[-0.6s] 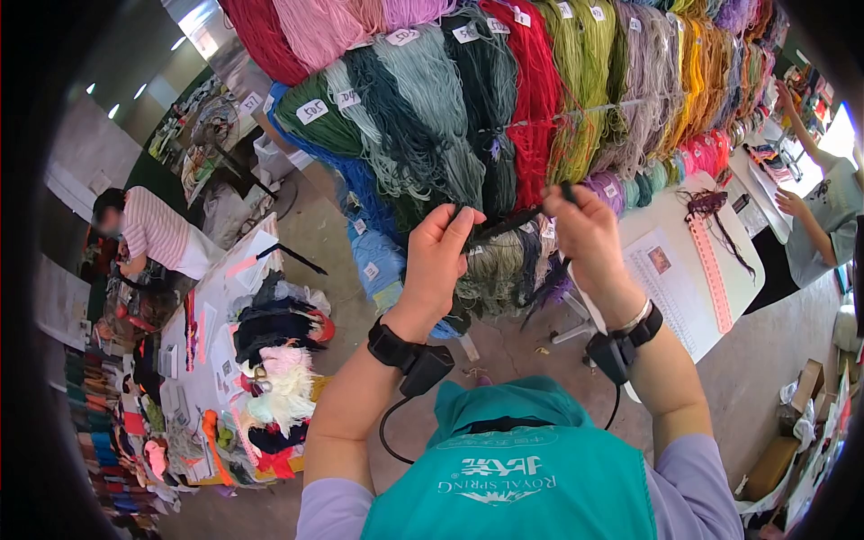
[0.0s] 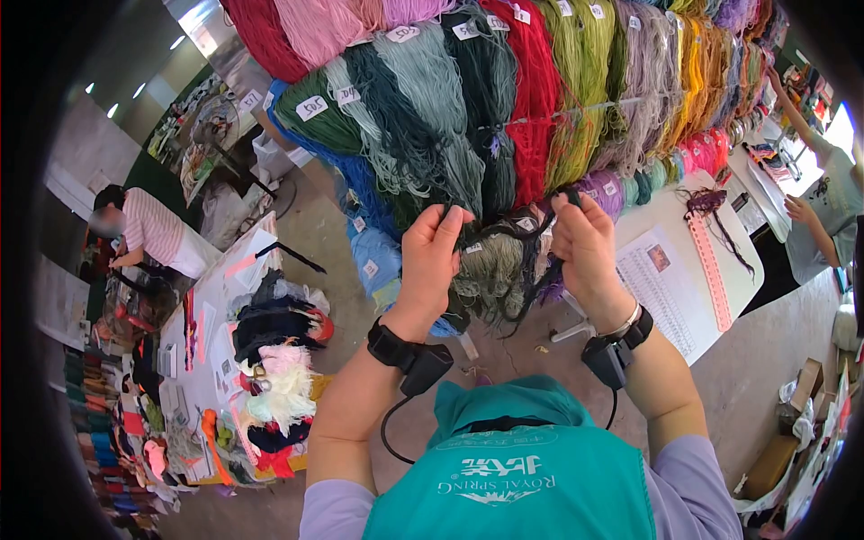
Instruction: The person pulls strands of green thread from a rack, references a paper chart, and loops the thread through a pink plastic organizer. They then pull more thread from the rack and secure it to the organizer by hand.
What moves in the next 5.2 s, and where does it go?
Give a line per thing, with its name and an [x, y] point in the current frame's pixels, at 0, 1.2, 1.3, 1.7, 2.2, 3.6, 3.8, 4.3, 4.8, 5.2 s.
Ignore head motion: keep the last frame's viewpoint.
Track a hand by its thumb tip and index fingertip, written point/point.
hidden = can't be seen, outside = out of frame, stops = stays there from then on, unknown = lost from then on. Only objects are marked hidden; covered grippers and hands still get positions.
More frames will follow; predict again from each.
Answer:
dark green thread skein: [527, 236] [525, 242] [543, 252] [599, 171] [618, 157] [591, 19] [594, 15] outside outside outside
left hand: [458, 210]/[468, 219] [411, 167]/[429, 184] [431, 154]/[443, 169] [549, 198]/[555, 156] [482, 235]/[488, 237] outside outside outside/[440, 16] outside outside
right hand: [549, 210]/[548, 209] [595, 228]/[580, 232] [607, 214]/[589, 220] [603, 189]/[584, 196] [724, 118]/[708, 123] [655, 49]/[634, 65] [636, 36]/[611, 58] outside outside outside

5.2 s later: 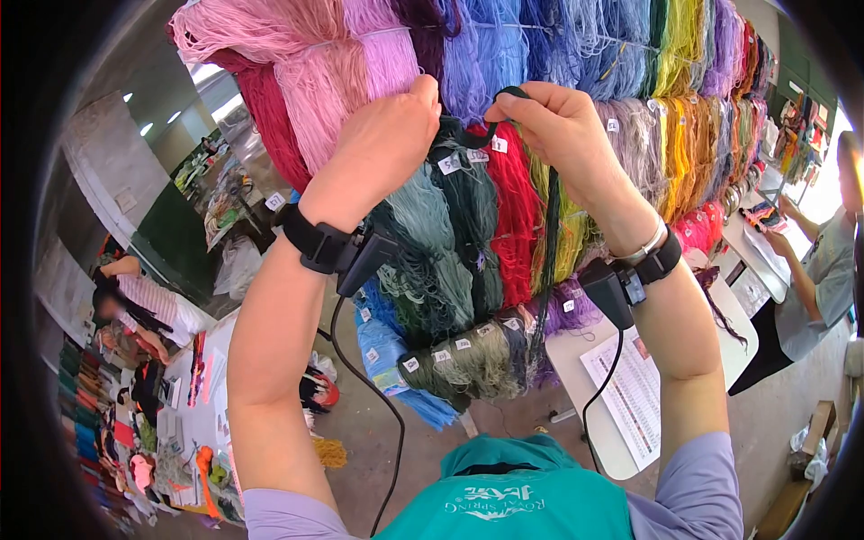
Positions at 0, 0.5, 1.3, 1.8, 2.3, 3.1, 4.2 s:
dark green thread skein: [510, 92] [507, 95] [486, 130] [456, 125] [458, 231] [475, 264] [507, 226]
left hand: [428, 117]/[421, 116] [441, 143]/[431, 140] [464, 124]/[437, 142] [412, 110]/[420, 107] [464, 136]/[428, 147] [419, 175]/[441, 160] [459, 142]/[428, 146]
right hand: [504, 102]/[491, 118] [500, 101]/[487, 118] [483, 141]/[474, 155] [467, 152]/[462, 166] [464, 267]/[477, 275] [486, 300]/[510, 301] [534, 291]/[524, 289]

